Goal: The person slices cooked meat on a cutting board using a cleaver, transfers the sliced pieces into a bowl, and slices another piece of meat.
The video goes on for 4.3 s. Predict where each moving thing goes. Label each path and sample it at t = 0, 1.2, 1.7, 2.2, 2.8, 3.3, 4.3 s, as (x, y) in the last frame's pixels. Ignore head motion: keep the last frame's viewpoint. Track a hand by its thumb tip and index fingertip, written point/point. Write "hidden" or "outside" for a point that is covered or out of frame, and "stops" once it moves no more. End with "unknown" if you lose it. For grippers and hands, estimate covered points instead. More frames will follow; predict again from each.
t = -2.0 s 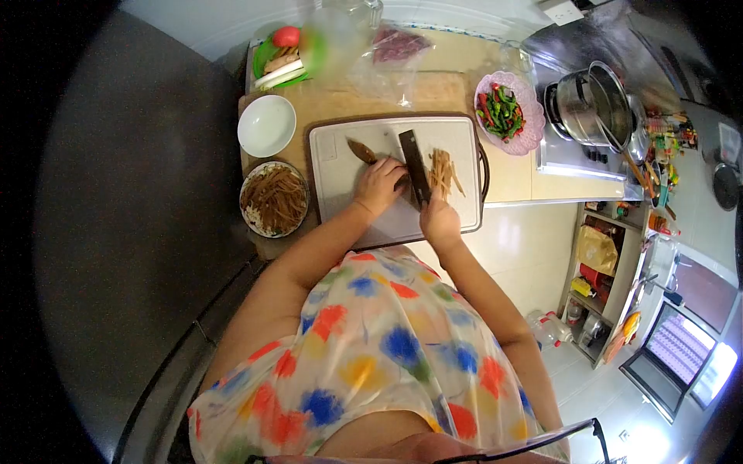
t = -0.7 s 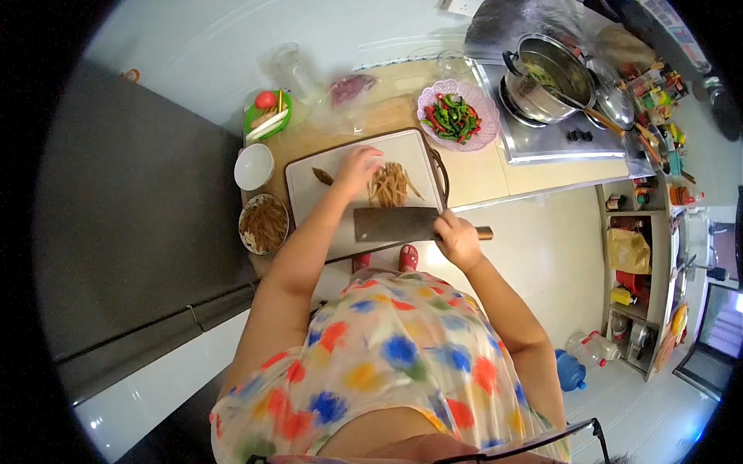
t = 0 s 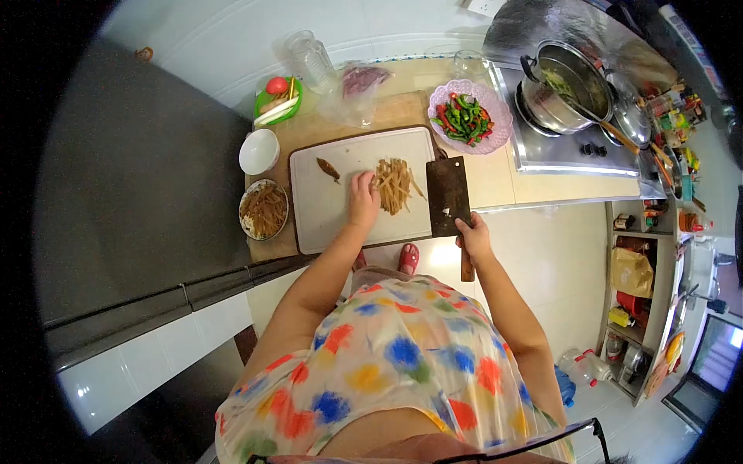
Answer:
cleaver with wooden handle: (449, 203) (342, 201) (265, 226) (272, 224) (305, 224) (306, 225) (333, 216)
pile of sliced meat strips: (395, 186) (316, 174) (248, 208) hidden hidden hidden hidden
left hand: (375, 188)/(371, 172) (332, 176)/(307, 164) (261, 206)/(253, 196) (258, 206)/(257, 195) (281, 215)/(280, 205) (268, 218)/(246, 194) (272, 203)/(267, 195)
right hand: (456, 219)/(458, 219) (342, 224)/(346, 219) (264, 239)/(268, 229) (279, 238)/(283, 228) (313, 241)/(318, 232) (314, 244)/(319, 235) (340, 238)/(347, 230)

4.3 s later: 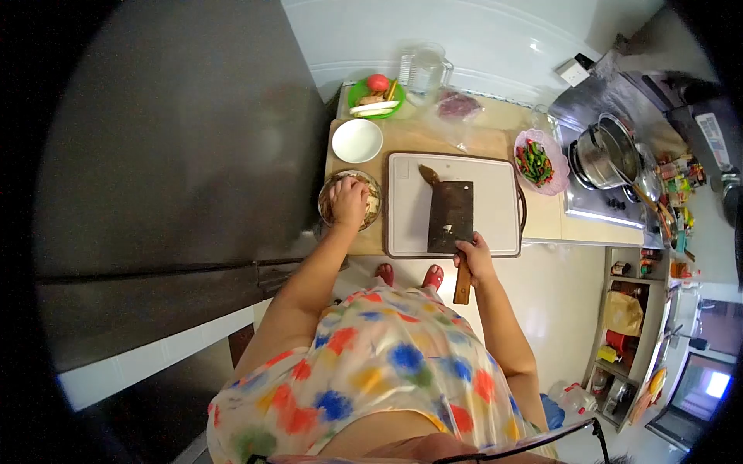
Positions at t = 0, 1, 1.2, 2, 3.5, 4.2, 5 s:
cleaver with wooden handle: (452, 222) (489, 222) (486, 220) (468, 215) (449, 207) (485, 210) (489, 223)
brown piece of cooked meat: (430, 175) (431, 176) (431, 175) (433, 189) hidden (443, 186) (442, 204)
left hand: (368, 196)/(365, 186) (435, 193)/(432, 190) (433, 193)/(431, 191) (427, 195)/(425, 193) (352, 190)/(349, 188) (424, 193)/(433, 185) (433, 210)/(440, 196)
right hand: (457, 242)/(461, 237) (493, 241)/(495, 235) (490, 238)/(493, 233) (474, 234)/(477, 232) (458, 226)/(464, 227) (488, 229)/(493, 231) (492, 243)/(497, 245)

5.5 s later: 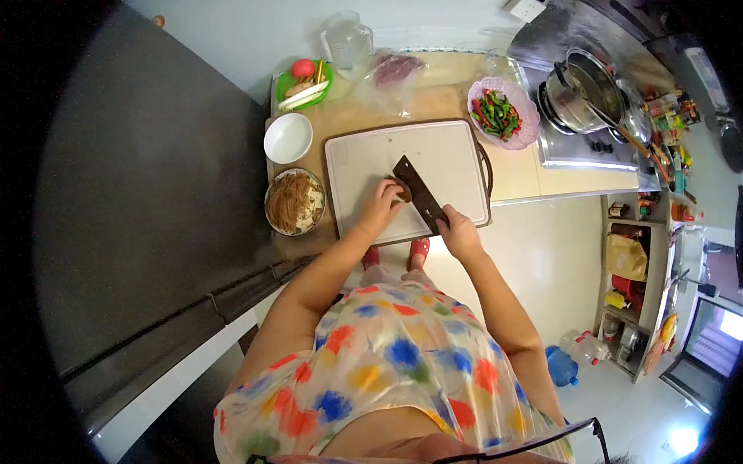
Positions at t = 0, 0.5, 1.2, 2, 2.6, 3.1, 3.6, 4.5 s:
cleaver with wooden handle: (421, 197) (405, 189) (406, 180) (402, 177) (389, 164) (396, 174) (388, 165) (389, 162)
right hand: (440, 222)/(445, 216) (427, 216)/(431, 211) (427, 210)/(429, 199) (422, 207)/(424, 194) (411, 194)/(412, 183) (417, 205)/(417, 192) (409, 196)/(410, 185) (407, 191)/(405, 173)

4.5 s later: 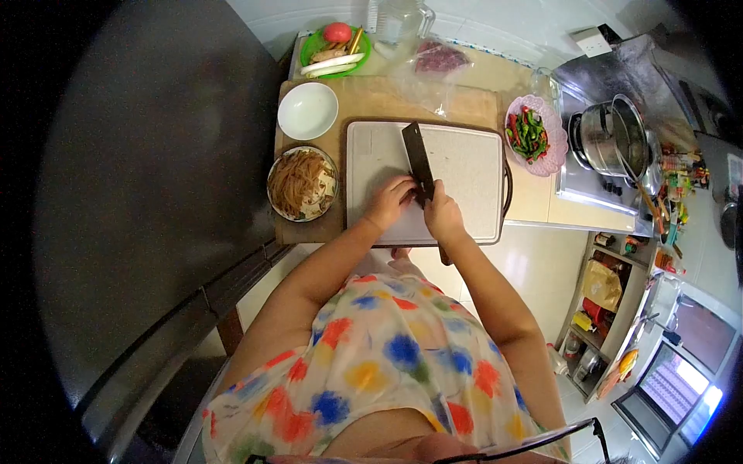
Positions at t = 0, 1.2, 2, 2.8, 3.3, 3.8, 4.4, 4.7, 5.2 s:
cleaver with wooden handle: (419, 165) (422, 167) (429, 186) (419, 170) (415, 167) (471, 184) (449, 191) (451, 189) (440, 175)
left hand: (411, 197)/(414, 186) (413, 199)/(414, 185) (413, 200)/(415, 186) (410, 202)/(412, 184) (413, 199)/(413, 185) (412, 197)/(419, 182) (420, 194)/(427, 190) stops
right hand: (431, 200)/(433, 179) (433, 203)/(439, 186) (441, 221)/(448, 207) (431, 203)/(435, 175) (427, 201)/(430, 181) (471, 214)/(478, 205) (463, 228)/(464, 213) (462, 227)/(465, 214) (456, 214)/(456, 201)

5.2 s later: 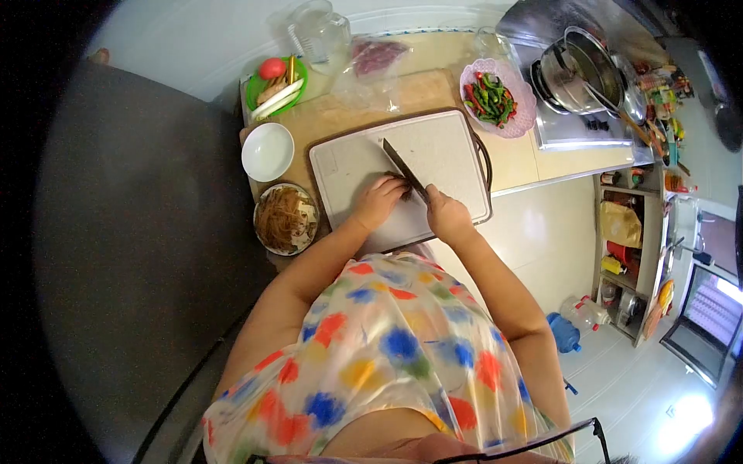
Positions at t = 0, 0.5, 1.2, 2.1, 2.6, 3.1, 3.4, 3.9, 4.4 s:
cleaver with wooden handle: (406, 172) (410, 170) (407, 174) (399, 169) (404, 174) (406, 163) (401, 170) (403, 165) (392, 164)
right hand: (434, 205)/(430, 192) (434, 202)/(433, 190) (433, 205)/(432, 192) (423, 199)/(422, 187) (430, 203)/(430, 189) (424, 193)/(428, 182) (426, 200)/(425, 188) (424, 197)/(425, 183) (415, 195)/(416, 181)

